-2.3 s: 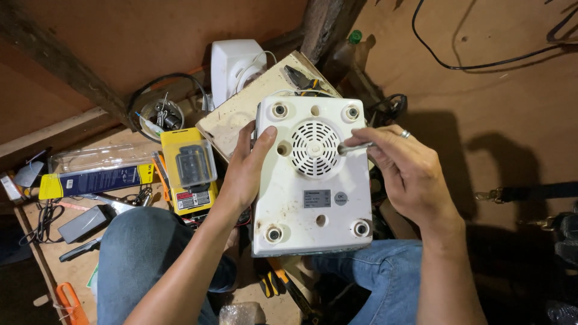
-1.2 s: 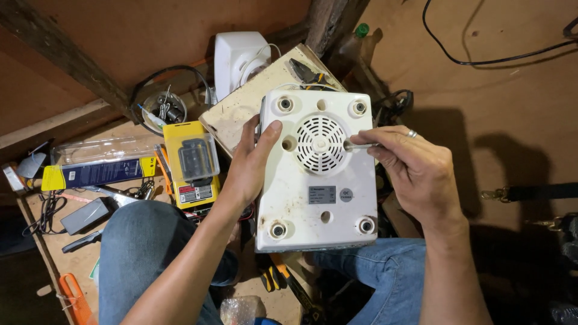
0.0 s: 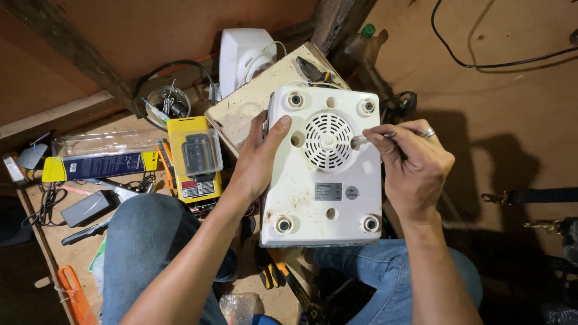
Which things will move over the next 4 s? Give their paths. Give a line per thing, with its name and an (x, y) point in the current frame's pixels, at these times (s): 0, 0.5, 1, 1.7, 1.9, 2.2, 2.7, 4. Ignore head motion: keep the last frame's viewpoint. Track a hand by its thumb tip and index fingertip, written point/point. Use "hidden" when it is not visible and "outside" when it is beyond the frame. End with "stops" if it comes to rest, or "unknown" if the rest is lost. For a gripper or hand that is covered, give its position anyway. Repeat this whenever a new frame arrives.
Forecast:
thin silver screwdriver: (376, 137) (376, 143) (379, 139) (382, 139) (383, 139) (415, 138) (389, 114) (355, 97)
right hand: (370, 132)/(371, 131) (371, 139)/(366, 137) (370, 132)/(378, 138) (364, 130)/(381, 145) (365, 130)/(381, 142) (437, 129)/(429, 130) (413, 113)/(398, 106) (357, 94)/(347, 77)

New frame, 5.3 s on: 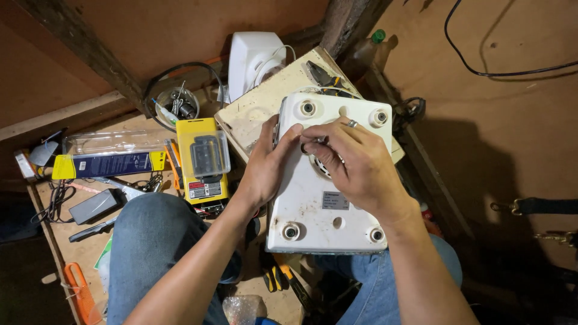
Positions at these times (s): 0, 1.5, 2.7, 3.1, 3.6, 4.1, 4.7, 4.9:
thin silver screwdriver: (316, 140) (314, 140) (320, 140) (319, 139) (318, 143) (315, 139) (413, 133) (412, 139)
right hand: (308, 145)/(305, 134) (312, 145)/(306, 126) (320, 139)/(316, 136) (324, 140)/(309, 113) (319, 147)/(309, 140) (314, 134)/(308, 132) (444, 122)/(438, 95) (442, 128)/(435, 105)

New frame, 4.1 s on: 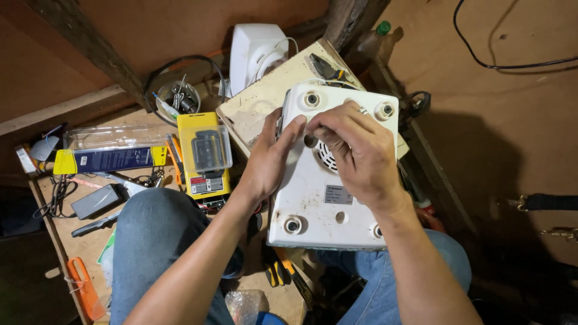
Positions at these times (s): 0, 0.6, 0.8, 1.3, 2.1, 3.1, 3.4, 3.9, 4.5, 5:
thin silver screwdriver: (319, 134) (421, 127) (420, 134) (390, 139) stops
right hand: (317, 128)/(311, 127) (455, 116)/(448, 88) (451, 122)/(444, 98) (394, 132)/(389, 131) (395, 131)/(394, 126) (402, 138)/(385, 117) (408, 140)/(390, 112) (407, 135)/(390, 113) (399, 137)/(383, 131) (395, 132)/(390, 129)

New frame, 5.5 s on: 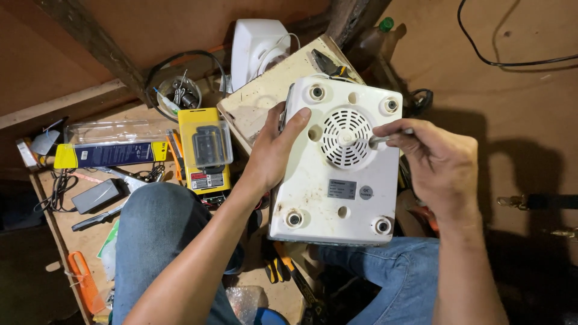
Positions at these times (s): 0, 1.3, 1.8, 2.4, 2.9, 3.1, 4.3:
white appliance base with round vent: (338, 161) (341, 173) stops
left hand: (303, 111)/(283, 101) (256, 115)/(265, 115) (239, 211)/(239, 208) (238, 227)/(237, 229) (238, 232)/(239, 233) (240, 229)/(241, 223) (245, 219)/(231, 224)
right hand: (391, 133)/(383, 130) (402, 133)/(385, 138) (389, 125)/(371, 134) (395, 127)/(376, 136) (397, 130)/(378, 137) (397, 130)/(378, 137) (395, 126)/(377, 131)

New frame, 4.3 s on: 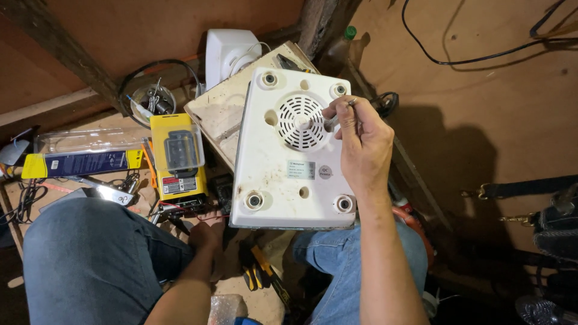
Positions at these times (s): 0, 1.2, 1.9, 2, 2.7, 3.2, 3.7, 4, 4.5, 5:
left hand: (223, 223)/(208, 228) (216, 234)/(205, 237) (211, 228)/(201, 234) (211, 227)/(202, 235) (209, 231)/(204, 235) (213, 231)/(206, 237) (209, 228)/(206, 234) (221, 237)/(216, 238) (213, 229)/(213, 236) (216, 223)/(212, 230)

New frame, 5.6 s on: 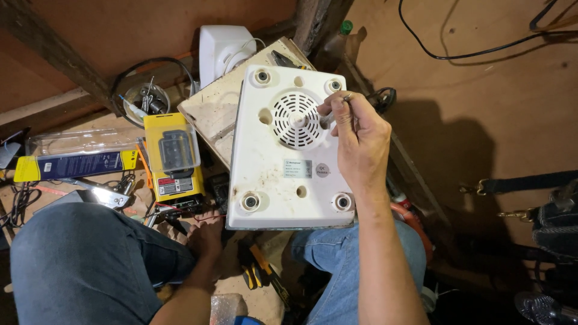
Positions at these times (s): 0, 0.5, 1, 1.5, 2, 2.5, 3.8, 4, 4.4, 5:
thin silver screwdriver: (333, 112) (331, 112) (333, 111) (333, 111) (336, 112) (340, 113) (333, 121) (334, 119) (334, 118) (343, 130)
left hand: (218, 217)/(205, 227) (219, 222)/(202, 227) (219, 219)/(210, 228) (215, 226)/(212, 226) (250, 263)/(238, 262) (284, 138)/(245, 98) (271, 130)/(242, 92) (271, 129)/(243, 92) (270, 129)/(241, 92) (278, 134)/(247, 96)
right hand: (336, 96)/(323, 106) (336, 96)/(323, 106) (335, 95)/(323, 104) (336, 96)/(324, 106) (340, 98)/(326, 106) (343, 98)/(329, 98) (338, 105)/(330, 110) (342, 100)/(332, 106) (346, 102)/(338, 90) (358, 98)/(370, 133)

